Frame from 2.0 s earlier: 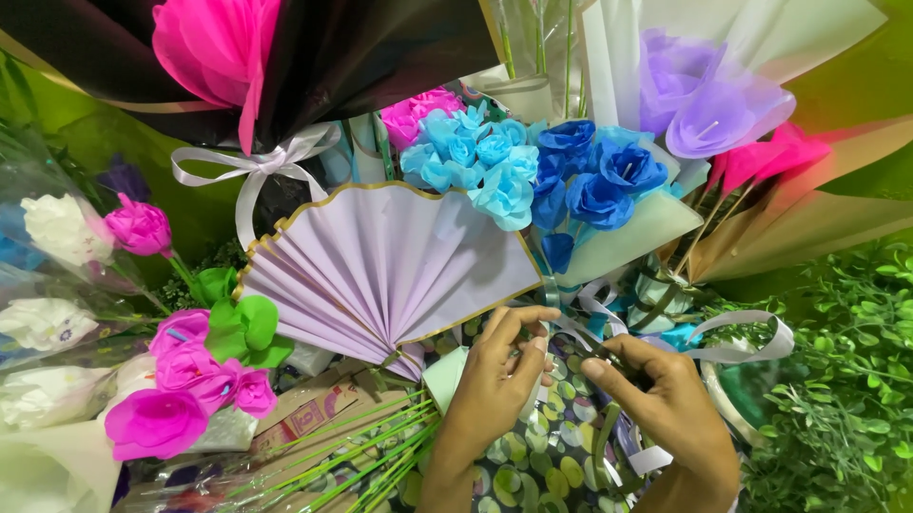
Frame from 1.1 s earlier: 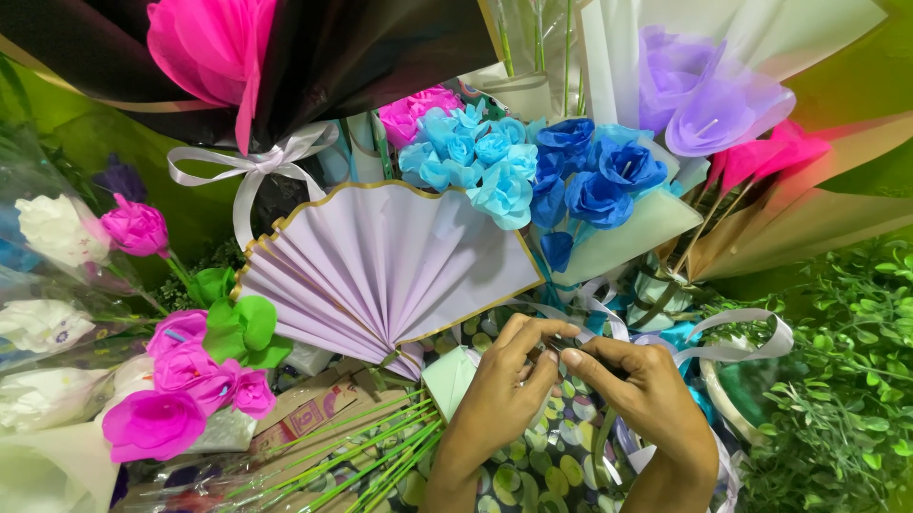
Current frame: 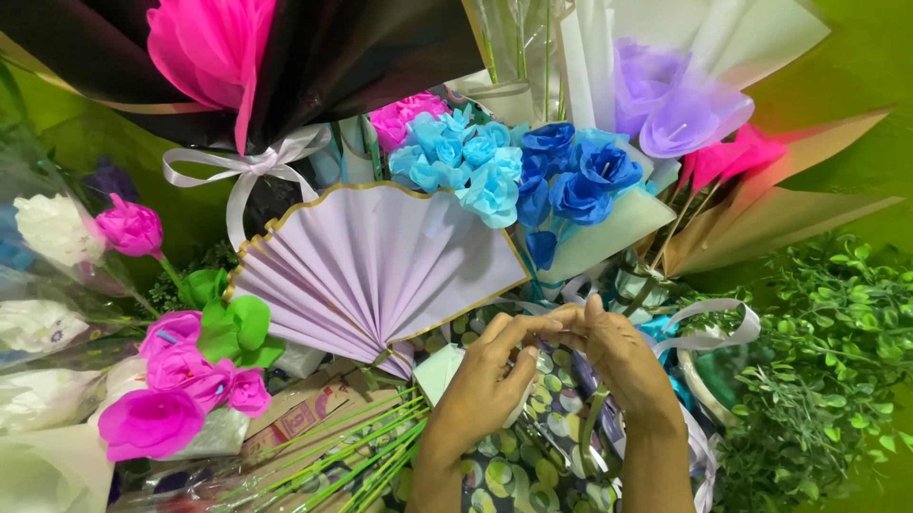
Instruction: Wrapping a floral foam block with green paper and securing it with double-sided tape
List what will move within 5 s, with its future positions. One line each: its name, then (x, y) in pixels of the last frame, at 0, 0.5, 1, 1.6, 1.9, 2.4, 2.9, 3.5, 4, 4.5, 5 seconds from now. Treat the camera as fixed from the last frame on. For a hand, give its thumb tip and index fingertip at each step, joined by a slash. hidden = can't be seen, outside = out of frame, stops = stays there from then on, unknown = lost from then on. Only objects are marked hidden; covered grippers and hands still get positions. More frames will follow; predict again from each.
green paper-wrapped foam block with flower stems: (444, 378) (444, 378) (444, 378) (444, 378) (465, 400) (472, 398) (474, 407) (644, 274) (551, 202) (528, 237) (503, 272)
roll of double-sided tape: (516, 392) (518, 375) (552, 327) (559, 337) (541, 383) (550, 393) stops
left hand: (531, 351)/(560, 328) (529, 344)/(529, 289) (553, 341)/(553, 290) (541, 369)/(545, 318) (482, 393)/(450, 339) (503, 441)/(461, 338) (500, 393)/(448, 350) (685, 311)/(555, 200) (546, 244)/(474, 142) (540, 321)/(463, 278) (553, 319)/(481, 271)
right hand: (588, 299)/(536, 329) (594, 327)/(617, 273) (567, 339)/(602, 285) (558, 360)/(615, 302) (535, 390)/(562, 327) (507, 421)/(528, 351) (497, 435)/(546, 378) (670, 309)/(833, 216) (598, 199)/(795, 16) (655, 192)/outside (509, 250)/(483, 197)

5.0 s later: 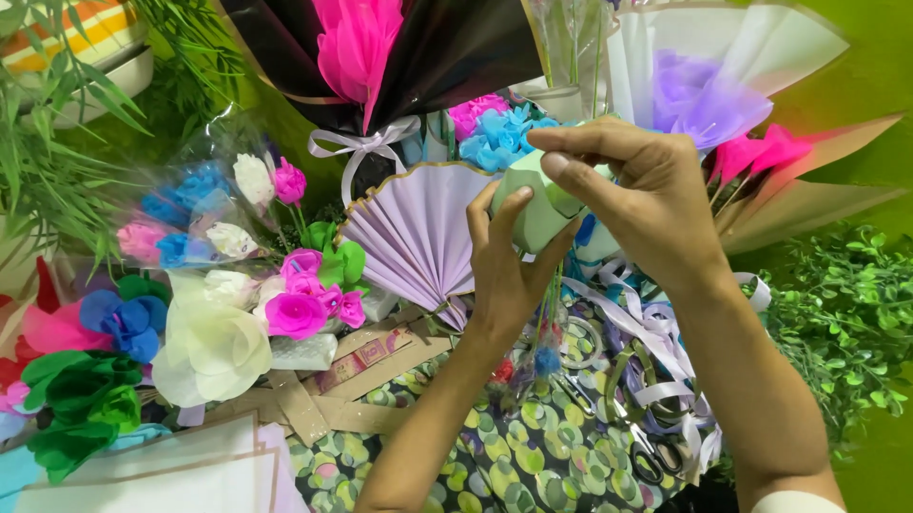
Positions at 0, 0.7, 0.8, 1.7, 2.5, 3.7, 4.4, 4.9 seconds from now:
green paper-wrapped foam block with flower stems: (542, 202) (534, 196) (534, 195) (557, 190) (520, 341) (513, 335) stops
roll of double-sided tape: (576, 342) (576, 342) (576, 342) (576, 342) (567, 333) (598, 284) (605, 292) (588, 314)
left hand: (573, 232)/(529, 193) (559, 234)/(519, 197) (556, 236)/(521, 200) (558, 248)/(507, 197) (517, 312)/(513, 302) (569, 271)/(588, 274) (589, 289)/(601, 294) (579, 296)/(587, 304)
right hand: (545, 162)/(534, 137) (528, 182)/(523, 159) (525, 182)/(525, 158) (657, 142)/(679, 83) (559, 356)/(561, 349) (625, 252)/(605, 252) (630, 257)/(614, 284) (611, 266)/(603, 295)

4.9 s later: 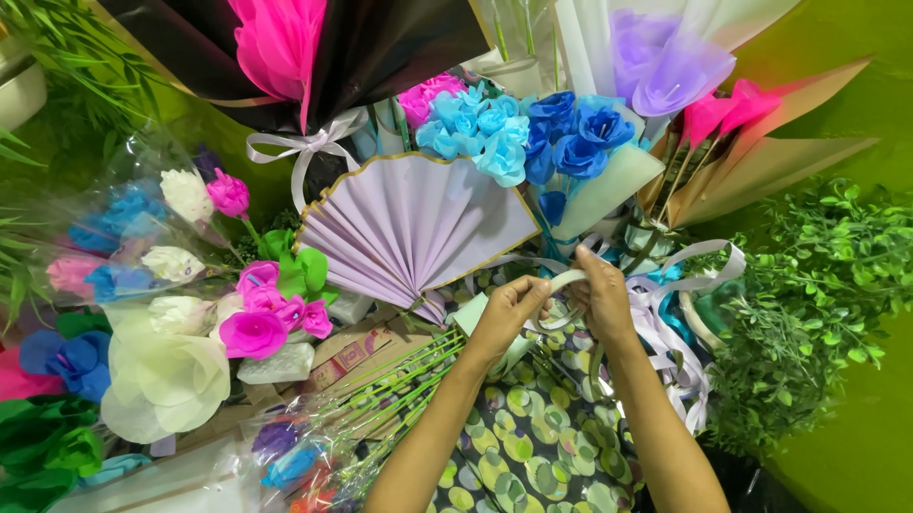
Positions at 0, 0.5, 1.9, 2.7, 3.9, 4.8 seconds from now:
roll of double-sided tape: (559, 299) (564, 303) (555, 276) (526, 251) (540, 251) (539, 248)
left hand: (547, 283)/(556, 290) (549, 290)/(558, 296) (542, 285)/(537, 276) (505, 237)/(518, 229) (521, 259)/(517, 250) (524, 258)/(519, 248)
right hand: (579, 247)/(573, 278) (577, 254)/(583, 290) (572, 225)/(573, 260) (531, 283)/(518, 273) (534, 296)/(520, 274) (532, 297)/(522, 274)

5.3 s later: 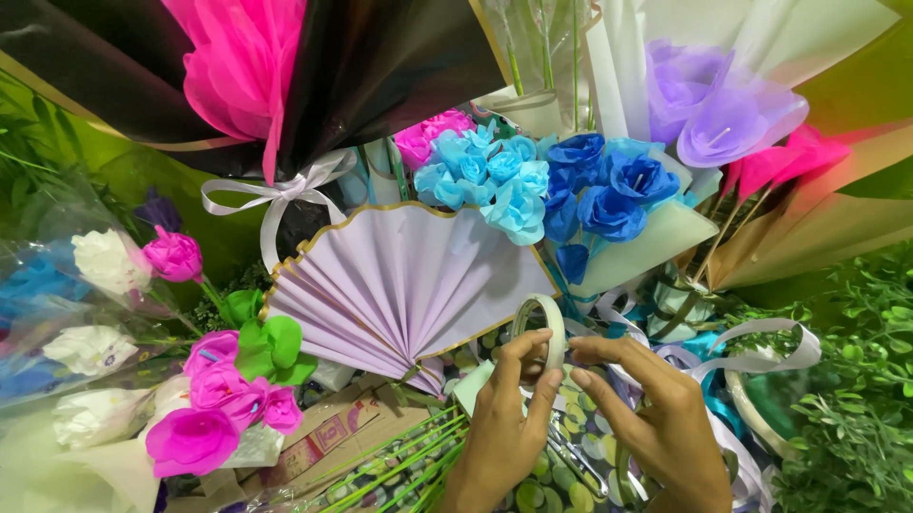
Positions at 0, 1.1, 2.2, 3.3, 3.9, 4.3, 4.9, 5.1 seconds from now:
roll of double-sided tape: (538, 339) (539, 340) (554, 439) (510, 439) (517, 440) (520, 447) (505, 417) (509, 417)
small metal thread snips: hidden hidden (587, 466) (614, 359) (576, 390) (556, 399) (569, 410) (571, 439)
left hand: (555, 375)/(548, 334) (568, 391)/(567, 339) (572, 406)/(584, 344) (515, 387)/(536, 325) (530, 387)/(548, 329) (532, 400)/(559, 343) (511, 383)/(525, 320) (519, 389)/(530, 322)
right hand: (575, 377)/(570, 346) (582, 354)/(578, 355) (591, 340)/(590, 349) (618, 370)/(602, 353) (571, 402)/(565, 408) (554, 401)/(562, 428) (579, 414)/(570, 412) (550, 356)/(538, 338)

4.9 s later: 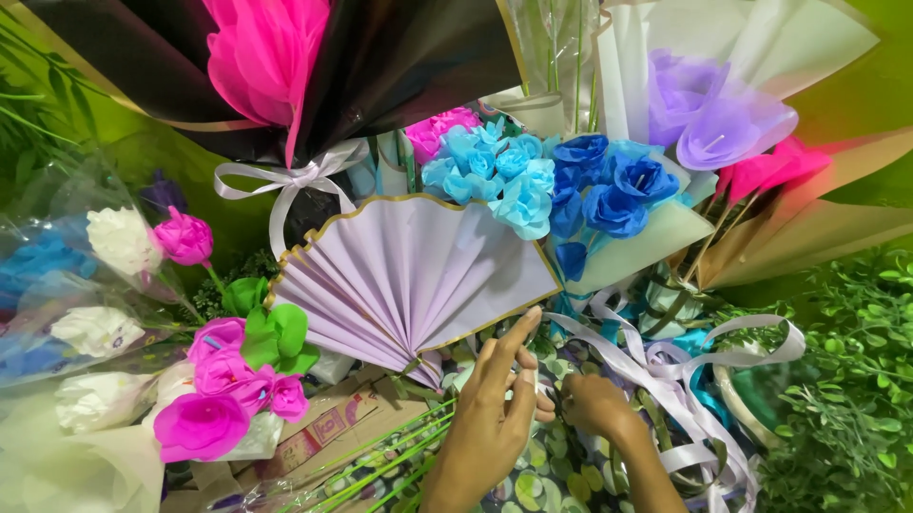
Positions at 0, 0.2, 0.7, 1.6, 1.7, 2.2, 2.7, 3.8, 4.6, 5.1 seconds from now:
green paper-wrapped foam block with flower stems: (471, 385) (471, 385) (471, 385) (471, 385) (471, 385) (471, 385) (471, 385) (471, 385) (538, 383) (616, 272)
roll of double-sided tape: (525, 399) (529, 399) (526, 398) (523, 374) (526, 368) (517, 339) (518, 339) (563, 414) stops
small metal thread snips: (566, 403) (571, 428) stops
left hand: (527, 368)/(541, 308) (535, 374)/(545, 311) (538, 374)/(551, 311) (542, 374)/(520, 304) (541, 375)/(516, 305) (529, 365)/(480, 296) (533, 373)/(492, 302) (540, 366)/(511, 303) (548, 356)/(498, 323) (619, 321)/(499, 223)
right hand: (576, 407)/(567, 405) (558, 346)/(544, 331) (546, 366)/(541, 366) (553, 365)/(546, 359) (552, 363)/(549, 359) (547, 363)/(541, 345) (578, 333)/(567, 334) (605, 357)/(601, 357) (575, 410)/(663, 357) (680, 240)/(826, 171)

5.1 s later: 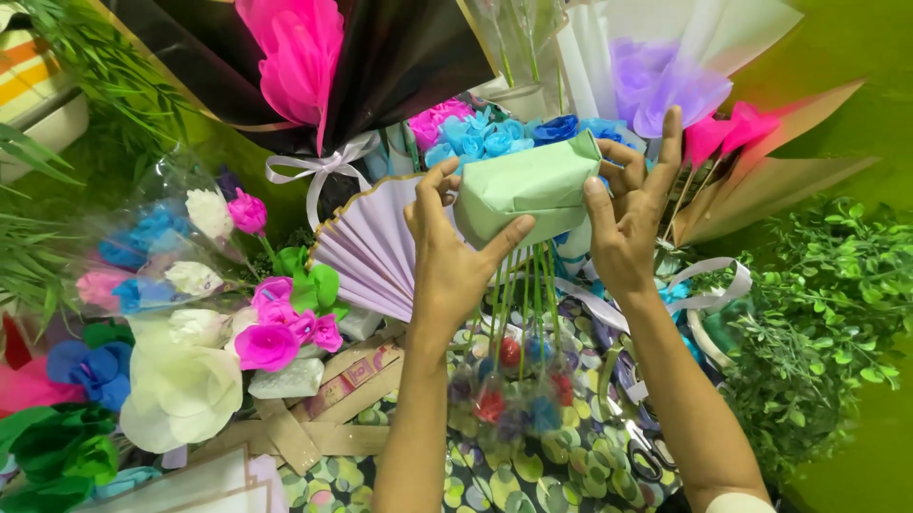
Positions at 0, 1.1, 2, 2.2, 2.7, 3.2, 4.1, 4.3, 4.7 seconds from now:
green paper-wrapped foam block with flower stems: (528, 192) (543, 240) (533, 242) (537, 240) (525, 245) (528, 245) (534, 238) (523, 242) (524, 241)
left hand: (530, 223)/(453, 167) (557, 296)/(500, 208) (532, 292)/(486, 215) (551, 287)/(512, 228) (559, 281)/(508, 231) (559, 279)/(488, 233) (549, 289)/(516, 248) (544, 290)/(507, 247) (547, 288)/(509, 242)
right hand: (591, 177)/(678, 118) (658, 192)/(586, 92) (616, 193)/(651, 59) (610, 167)/(605, 146) (533, 209)/(539, 192) (520, 215)/(540, 205) (555, 210)/(553, 164) (558, 235)/(522, 212) (570, 241)/(534, 202)

